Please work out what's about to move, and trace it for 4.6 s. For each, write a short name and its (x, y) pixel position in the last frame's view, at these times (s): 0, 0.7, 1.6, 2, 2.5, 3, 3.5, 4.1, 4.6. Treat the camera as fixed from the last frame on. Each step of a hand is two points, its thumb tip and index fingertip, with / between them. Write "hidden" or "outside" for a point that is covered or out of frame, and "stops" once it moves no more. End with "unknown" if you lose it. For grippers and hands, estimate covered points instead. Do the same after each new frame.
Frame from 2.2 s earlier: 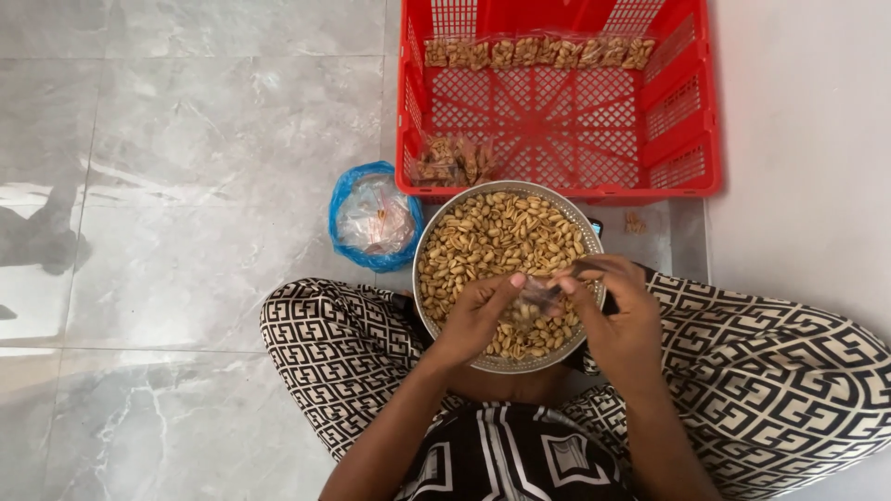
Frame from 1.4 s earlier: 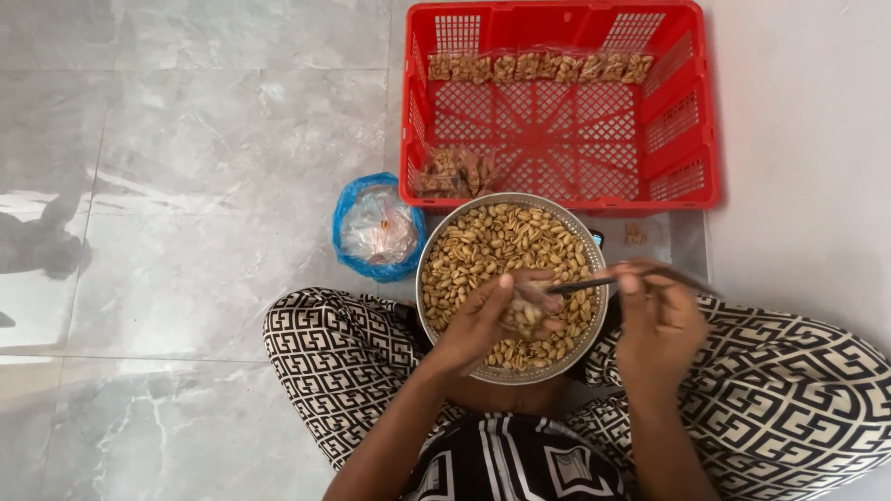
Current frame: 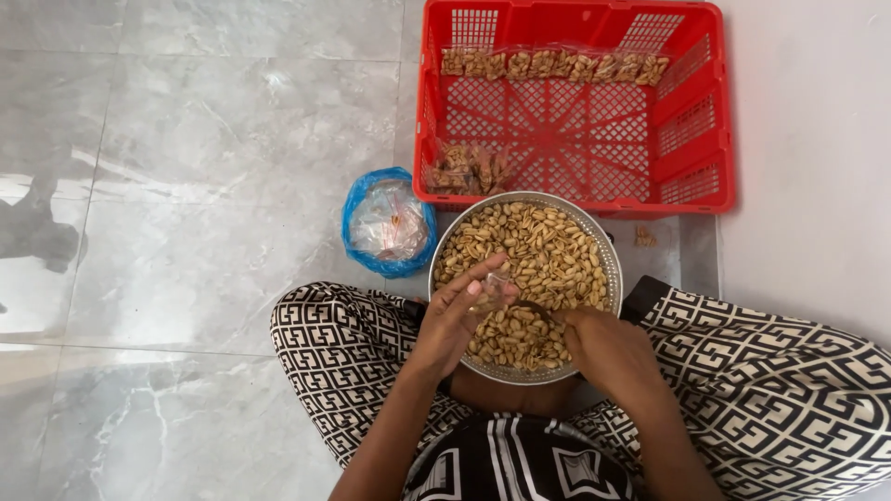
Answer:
metal spoon: (554, 320) (571, 278) (577, 310) (564, 286) (581, 277) (535, 302) (568, 281) (554, 287) (571, 298)
small clear plastic bag of peanuts: (490, 294) (518, 300) (540, 322) (543, 318) (512, 304) (479, 291) (491, 295) (508, 300) (504, 296)
left hand: (476, 284)/(497, 258) (503, 288)/(525, 267) (537, 309)/(557, 295) (532, 300)/(560, 297) (488, 281)/(532, 284) (451, 270)/(495, 262) (474, 281)/(502, 264) (498, 285)/(519, 271) (515, 301)/(525, 280)
right hand: (568, 325)/(564, 318) (592, 293)/(572, 269) (558, 314)/(556, 301) (562, 303)/(565, 306) (597, 298)/(581, 276) (557, 329)/(536, 297) (594, 302)/(571, 275) (573, 314)/(563, 279) (588, 316)/(578, 295)

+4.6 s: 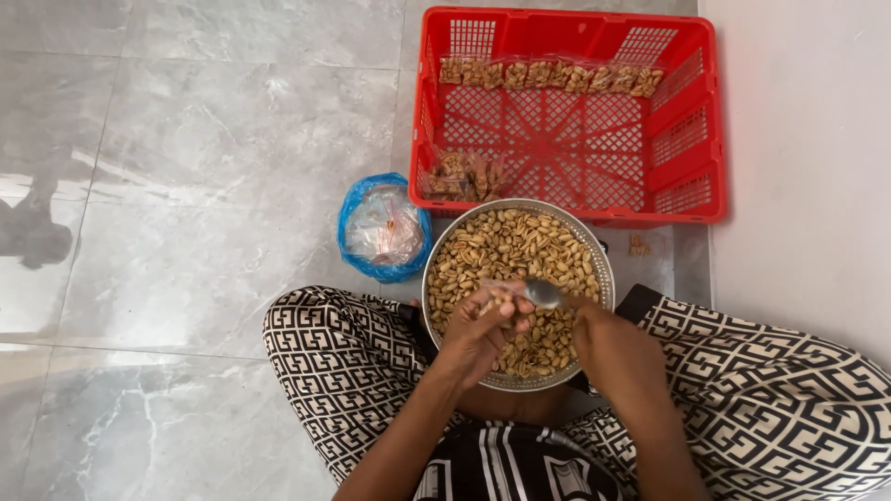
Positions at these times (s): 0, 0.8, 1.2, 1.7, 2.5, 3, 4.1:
metal spoon: (565, 302) (560, 295) (566, 282) (614, 284) (589, 305) (580, 285) (550, 308)
small clear plastic bag of peanuts: (498, 299) (487, 291) (500, 304) (518, 308) (534, 316) (530, 301) (547, 290)
left hand: (509, 304)/(519, 283) (464, 271)/(506, 257) (493, 288)/(516, 267) (504, 285)/(540, 270) (525, 294)/(557, 295) (526, 305)/(547, 277) (533, 303)/(536, 289)
right hand: (581, 320)/(572, 300) (579, 317)/(566, 292) (579, 312)/(572, 274) (609, 298)/(599, 287) (559, 316)/(558, 301) (580, 302)/(579, 290) (571, 282)/(567, 291)

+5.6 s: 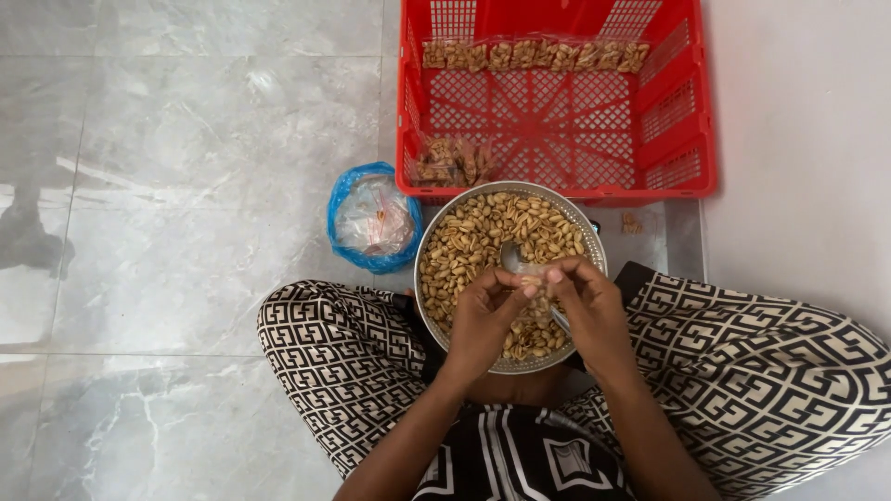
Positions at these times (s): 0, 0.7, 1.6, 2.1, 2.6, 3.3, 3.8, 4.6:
left hand: (534, 289)/(529, 289) (543, 301)/(536, 292) (522, 284)/(523, 279) (513, 279)/(514, 272) (533, 279)/(521, 258) (555, 298)/(544, 277) (528, 270)/(536, 281) (507, 264)/(527, 281)
right hand: (550, 269)/(537, 279) (556, 268)/(549, 276) (562, 264)/(558, 276) (554, 269)/(553, 279) (554, 267)/(550, 276) (567, 266)/(559, 281) (561, 266)/(549, 292) (547, 265)/(539, 280)

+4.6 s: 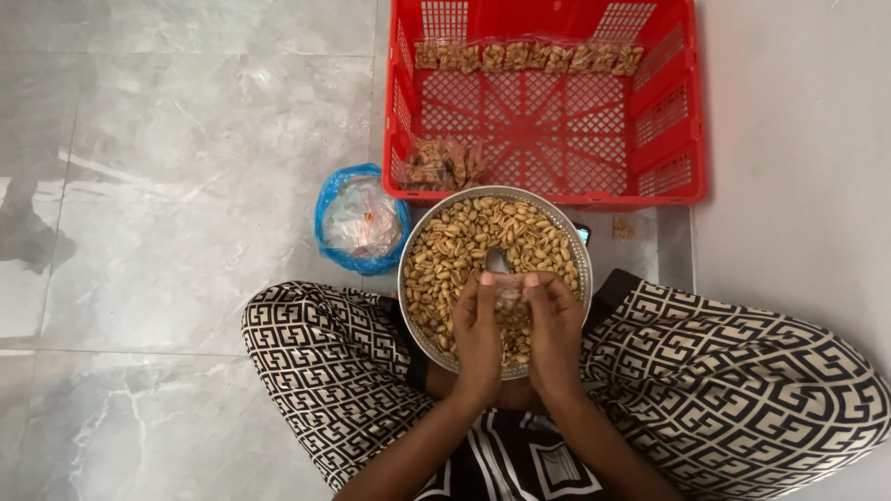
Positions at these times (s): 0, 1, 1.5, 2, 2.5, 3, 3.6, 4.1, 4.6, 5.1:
small clear plastic bag of peanuts: (508, 296) (507, 296) (507, 299) (512, 302) (501, 303) (501, 299) (501, 302) (496, 304) (492, 304) (483, 298)
left hand: (487, 275)/(508, 292) (473, 283)/(501, 266) (505, 282)/(507, 280) (494, 279)/(511, 296) (484, 274)/(497, 281) (492, 274)/(493, 281) (487, 278)/(488, 288) (480, 277)/(481, 287) (482, 279)/(483, 288) (468, 271)/(470, 282)
right hand: (529, 277)/(520, 292) (485, 303)/(506, 273) (515, 288)/(511, 287) (535, 279)/(519, 303) (518, 280)/(494, 296) (496, 292)/(491, 325) (475, 317)/(478, 346) (469, 327)/(470, 359) (477, 314)/(473, 353) (492, 300)/(485, 317)

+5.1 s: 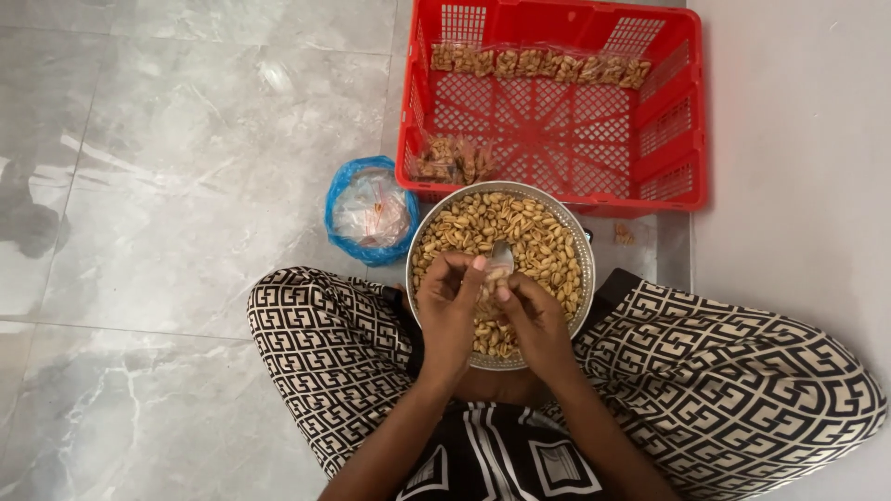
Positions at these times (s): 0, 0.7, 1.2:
small clear plastic bag of peanuts: (494, 285) (514, 276) (513, 285)
left hand: (482, 258)/(483, 269) (492, 260)/(485, 238) (495, 260)/(500, 265)
right hand: (502, 288)/(494, 305) (510, 281)/(494, 278) (501, 289)/(485, 297)

